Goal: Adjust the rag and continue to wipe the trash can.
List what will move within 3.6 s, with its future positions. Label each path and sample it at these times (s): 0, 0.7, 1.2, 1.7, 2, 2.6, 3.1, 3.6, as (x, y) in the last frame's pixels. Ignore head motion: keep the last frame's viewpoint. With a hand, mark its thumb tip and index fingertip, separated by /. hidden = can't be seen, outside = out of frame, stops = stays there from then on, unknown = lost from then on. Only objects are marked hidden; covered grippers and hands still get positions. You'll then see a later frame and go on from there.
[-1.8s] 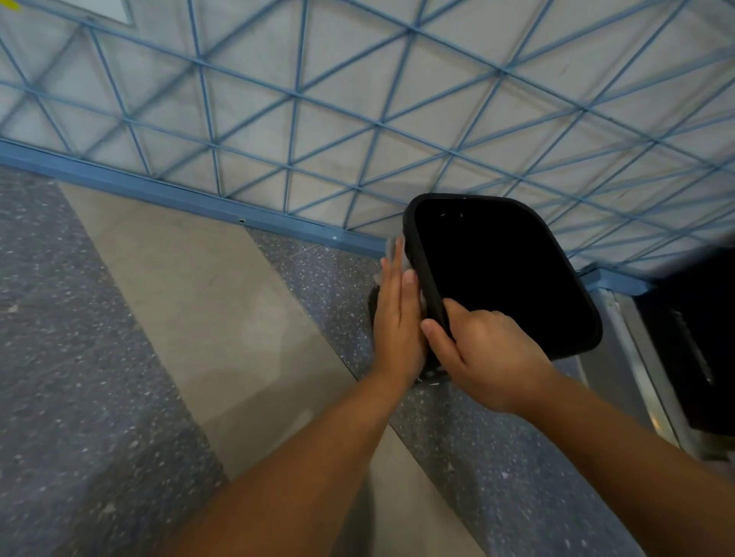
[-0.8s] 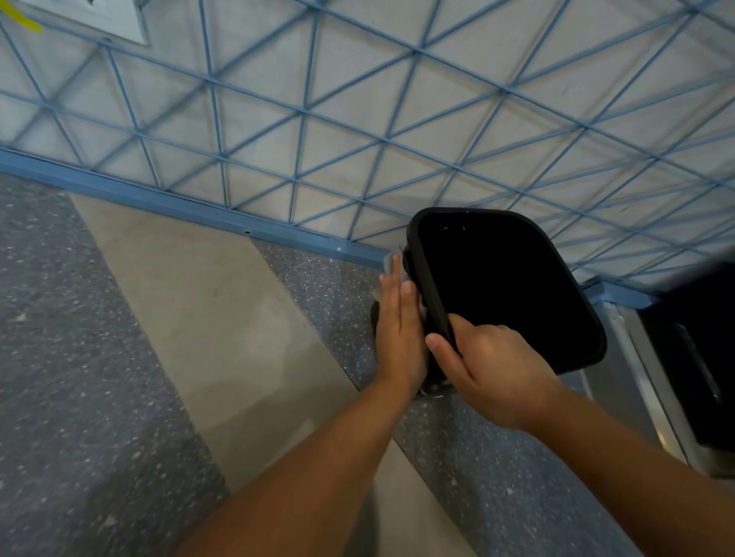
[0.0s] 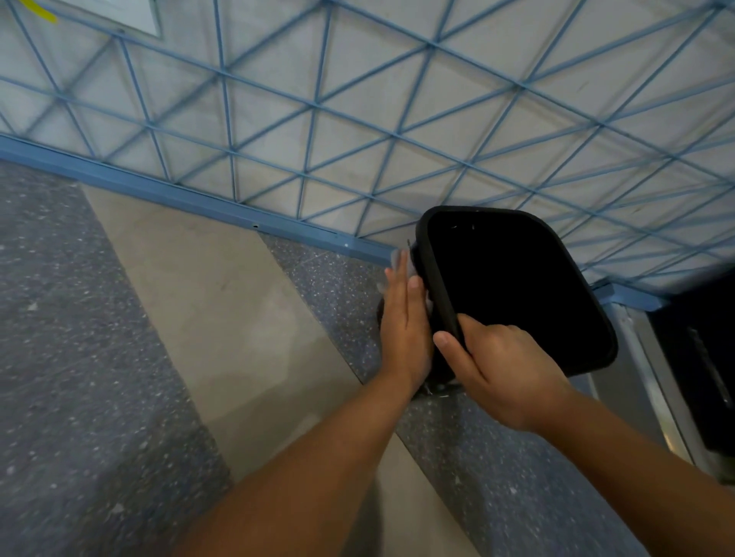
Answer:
gray rag: (397, 263) (402, 319) (399, 320) (392, 325) (394, 318) (398, 310) (396, 319) (399, 313)
left hand: (411, 282)/(404, 255) (427, 334)/(415, 300) (418, 333)/(404, 302) (408, 336)/(392, 308) (416, 327)/(398, 301) (419, 321)/(404, 295) (425, 332)/(404, 299) (421, 333)/(407, 297)

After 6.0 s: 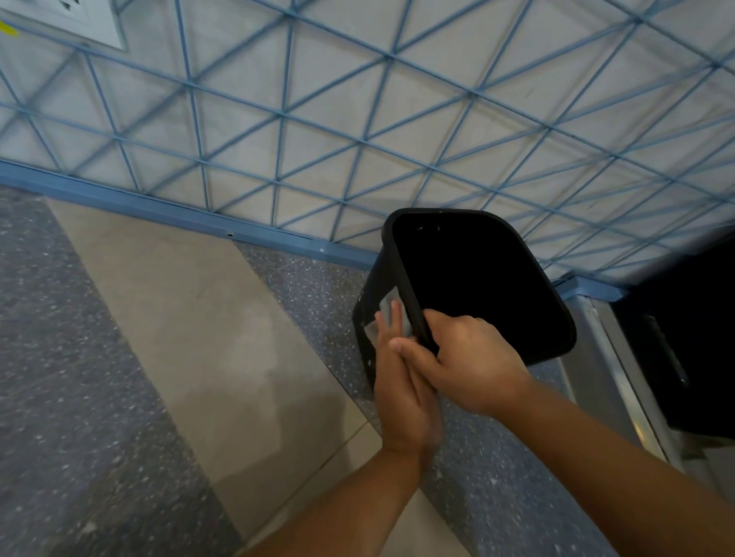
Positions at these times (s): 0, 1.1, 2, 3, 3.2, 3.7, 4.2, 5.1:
gray rag: (388, 314) (362, 335) (362, 331) (364, 330) (369, 322) (360, 314) (348, 282) (357, 285)
left hand: (412, 350)/(398, 310) (362, 329)/(360, 322) (373, 337)/(362, 319) (370, 328)/(361, 313) (379, 328)/(367, 307) (360, 319)/(358, 311) (351, 275)/(355, 275) (364, 287)/(369, 284)
right hand: (393, 337)/(422, 341) (401, 330)/(419, 344) stops

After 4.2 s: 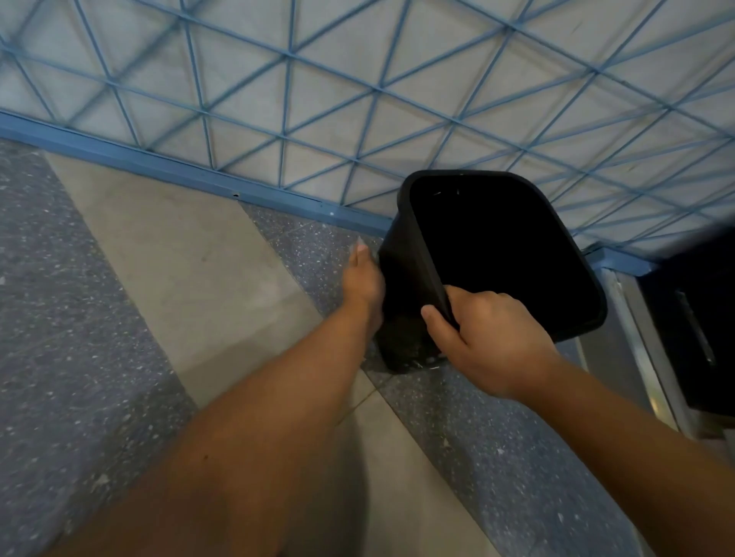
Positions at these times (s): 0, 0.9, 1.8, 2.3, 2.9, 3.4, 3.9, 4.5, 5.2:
gray rag: (358, 247) (368, 250) (373, 260) (375, 247) (375, 248) (366, 270) (357, 255) (342, 244) (331, 265)
left hand: (361, 239)/(366, 240) (375, 253)/(381, 250) (382, 263)/(376, 244) (383, 253)/(383, 232) (384, 253)/(380, 228) (374, 269)/(375, 257) (336, 240)/(329, 210) (369, 250)/(353, 248) (331, 266)/(330, 257)

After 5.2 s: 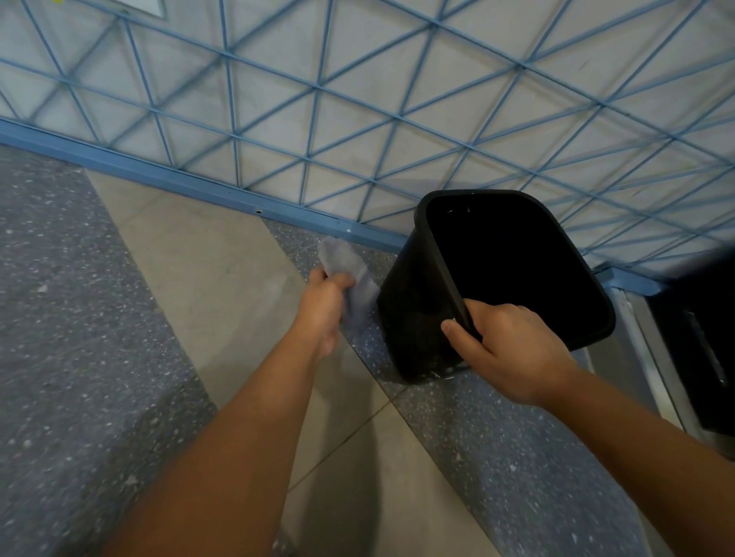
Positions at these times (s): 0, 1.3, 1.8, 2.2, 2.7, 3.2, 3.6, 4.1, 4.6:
gray rag: (350, 279) (385, 257) (400, 258) (389, 323) (418, 279) (406, 312) (390, 337) (397, 316) (394, 265)
left hand: (351, 281)/(349, 272) (378, 261)/(388, 282) (374, 235)/(383, 252) (371, 302)/(377, 316) (417, 290)/(417, 290) (397, 307)/(398, 307) (384, 330)/(384, 334) (378, 312)/(384, 320) (377, 256)/(387, 272)
right hand: (444, 319)/(462, 341) (442, 323)/(468, 344) (441, 322)/(465, 342) (441, 317)/(465, 342) (438, 305)/(448, 332) (434, 303)/(450, 334) (437, 303)/(456, 335) (435, 301)/(458, 335) (434, 298)/(455, 330)

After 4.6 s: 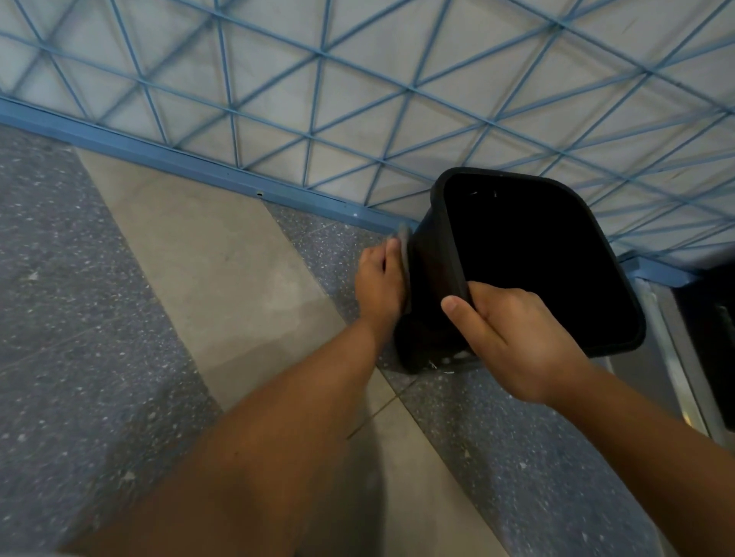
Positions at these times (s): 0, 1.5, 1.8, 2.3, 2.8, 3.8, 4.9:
black trash can: (514, 268) (506, 288) (518, 292) (526, 298) (515, 297) (531, 277) (535, 282)
gray rag: (403, 253) (386, 328) (411, 327) (356, 315) (351, 297) (441, 306) (441, 307)
left hand: (385, 243)/(395, 260) (378, 322)/(386, 306) (397, 315)/(407, 298) (339, 296)/(353, 288) (351, 265)/(356, 267) (424, 285)/(426, 270) (431, 305)/(421, 277)
right hand: (448, 296)/(471, 332) (450, 338)/(450, 344) (447, 319)/(450, 349) (437, 289)/(458, 326) (426, 257)/(437, 249) (458, 298)/(456, 308) (459, 287)/(464, 307)

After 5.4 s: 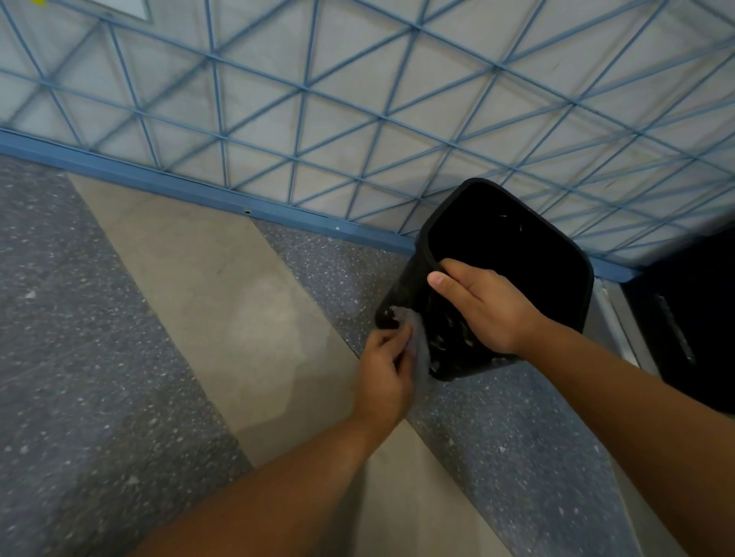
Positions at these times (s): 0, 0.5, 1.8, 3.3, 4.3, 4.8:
gray rag: (413, 342) (352, 302) (395, 264) (391, 257) (396, 258) (398, 253)
left hand: (405, 342)/(405, 322) (354, 307)/(339, 304) (410, 260)/(358, 255) (400, 266)/(386, 244) (409, 265)/(394, 244) (418, 259)/(402, 231)
right hand: (432, 271)/(444, 292) (421, 239)/(421, 249) (443, 282)/(437, 301) (445, 288)/(445, 305) (443, 283)/(445, 307) (441, 284)/(441, 300)

